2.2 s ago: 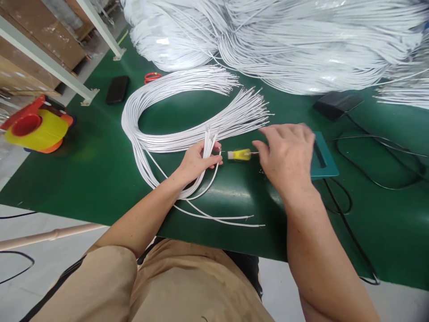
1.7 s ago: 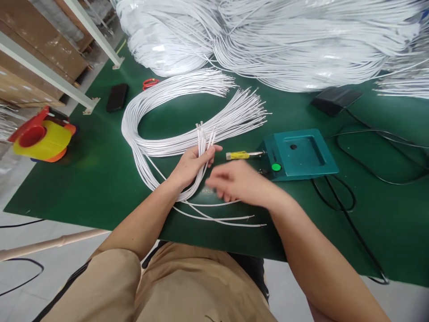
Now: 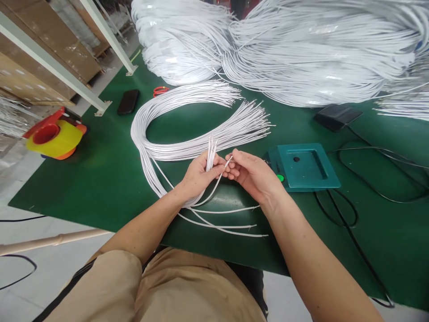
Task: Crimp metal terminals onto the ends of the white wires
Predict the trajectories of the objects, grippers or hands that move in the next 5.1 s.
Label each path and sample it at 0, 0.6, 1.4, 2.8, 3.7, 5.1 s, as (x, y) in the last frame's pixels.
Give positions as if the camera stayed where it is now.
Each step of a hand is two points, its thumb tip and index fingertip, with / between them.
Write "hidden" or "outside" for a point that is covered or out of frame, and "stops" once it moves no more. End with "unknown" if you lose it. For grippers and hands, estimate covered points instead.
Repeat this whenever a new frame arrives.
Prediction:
left hand: (229, 166)/(217, 166) (227, 167)/(230, 154) (231, 169)/(229, 157) (225, 164)/(224, 157) (231, 168)/(217, 168) (225, 166)/(229, 156)
right hand: (232, 149)/(229, 161) (232, 163)/(231, 166) (253, 164)/(251, 167) (211, 196)/(220, 206) (233, 146)/(226, 157) (232, 162)/(228, 171)

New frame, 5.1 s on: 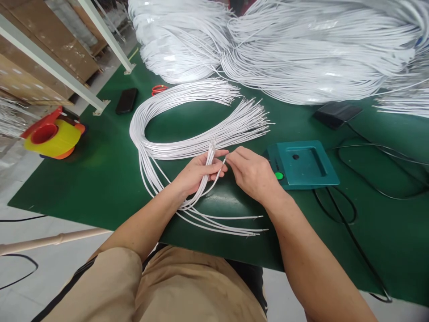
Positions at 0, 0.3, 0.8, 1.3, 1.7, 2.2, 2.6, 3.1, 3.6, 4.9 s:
small bunch of white wires: (209, 161) (215, 160) (218, 160) (218, 159) (209, 159) (210, 159) (215, 162) (211, 158) stops
left hand: (225, 164)/(228, 154) (229, 168)/(229, 156) (228, 168)/(229, 157) (228, 169)/(228, 158) (223, 164)/(222, 158) (225, 168)/(220, 158) (232, 174)/(221, 168) (227, 165)/(219, 160) (229, 169)/(219, 165) (229, 167)/(227, 151)
right hand: (231, 160)/(227, 169) (250, 162)/(249, 163) (257, 159)/(251, 165) (268, 149)/(270, 136) (209, 183)/(211, 186) (221, 168)/(225, 172) (224, 156)/(232, 162) (226, 153)/(228, 160) (230, 148)/(229, 163) (233, 158)/(229, 167)

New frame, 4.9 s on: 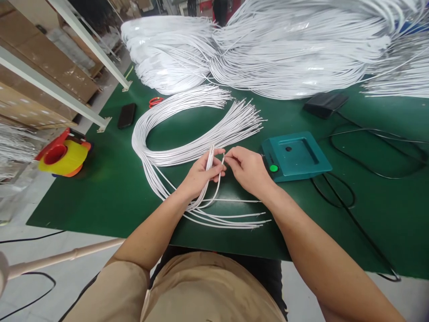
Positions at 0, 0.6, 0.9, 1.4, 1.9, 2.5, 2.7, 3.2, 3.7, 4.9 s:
left hand: (225, 166)/(223, 152) (229, 167)/(225, 155) (230, 169)/(225, 156) (226, 168)/(222, 154) (218, 159)/(220, 156) (227, 167)/(218, 165) (226, 166)/(214, 165) (225, 167)/(214, 168) (224, 164)/(224, 153) (229, 167)/(227, 158)
right hand: (229, 157)/(227, 166) (250, 159)/(244, 161) (251, 156)/(244, 159) (262, 141)/(263, 133) (208, 200)/(212, 207) (222, 157)/(224, 161) (222, 158)/(227, 163) (222, 150)/(224, 163) (223, 158)/(223, 163) (250, 156)/(246, 160)

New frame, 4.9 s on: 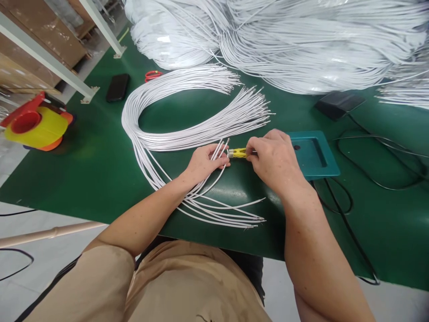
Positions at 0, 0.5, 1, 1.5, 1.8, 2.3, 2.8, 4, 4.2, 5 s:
small bunch of white wires: (217, 152) (208, 150) (207, 149) (208, 150) (212, 152) (208, 151) (209, 152) (211, 152) stops
left hand: (230, 159)/(229, 149) (224, 154)/(221, 144) (221, 147)/(225, 148) (225, 153)/(228, 153) (228, 157)/(221, 153) (227, 156)/(213, 155) (226, 157)/(214, 158) (227, 157)/(229, 145) (228, 158)/(229, 148) (229, 157)/(226, 148)
right hand: (254, 150)/(249, 154) (257, 140)/(258, 133) (216, 173)/(219, 184) (225, 149)/(228, 153) (224, 147)/(229, 153) (226, 146)/(234, 156) (229, 138)/(228, 153) (226, 149)/(226, 151) (227, 149)/(226, 153) (246, 151)/(244, 154)

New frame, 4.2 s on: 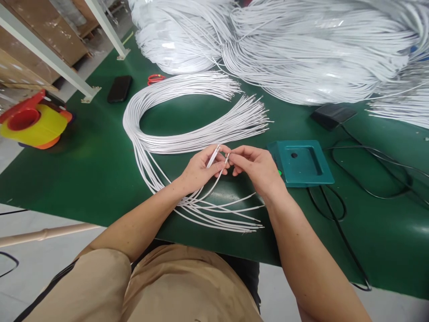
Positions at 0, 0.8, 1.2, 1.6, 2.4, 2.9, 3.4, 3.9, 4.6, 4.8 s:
left hand: (229, 164)/(229, 153) (229, 162)/(226, 154) (230, 161)/(226, 152) (230, 165)/(227, 155) (225, 159)/(221, 149) (222, 165)/(221, 156) (226, 164)/(220, 156) (229, 160)/(221, 157) (227, 158)/(214, 158) (229, 159)/(216, 155)
right hand: (228, 155)/(227, 159) (246, 157)/(244, 160) (256, 159)/(247, 162) (253, 156)/(248, 158) (204, 190)/(209, 192) (226, 163)/(225, 162) (226, 153)/(229, 160) (227, 155)/(235, 162) (228, 147)/(233, 162) (230, 144)/(228, 157)

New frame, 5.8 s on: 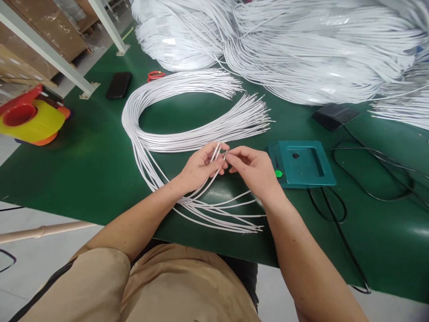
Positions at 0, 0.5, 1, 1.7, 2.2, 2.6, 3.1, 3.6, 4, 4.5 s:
left hand: (229, 158)/(228, 150) (227, 157)/(227, 148) (228, 160)/(228, 152) (226, 159)/(226, 151) (224, 159)/(223, 152) (231, 167)/(216, 165) (231, 167)/(214, 168) (230, 165)/(213, 165) (230, 162)/(212, 163) (228, 163)/(230, 149)
right hand: (226, 155)/(224, 161) (249, 154)/(246, 155) (257, 156)/(249, 160) (250, 149)/(247, 145) (216, 180)/(219, 191) (228, 154)/(230, 161) (235, 150)/(236, 163) (234, 146)/(229, 158) (233, 146)/(227, 154) (228, 154)/(227, 158)

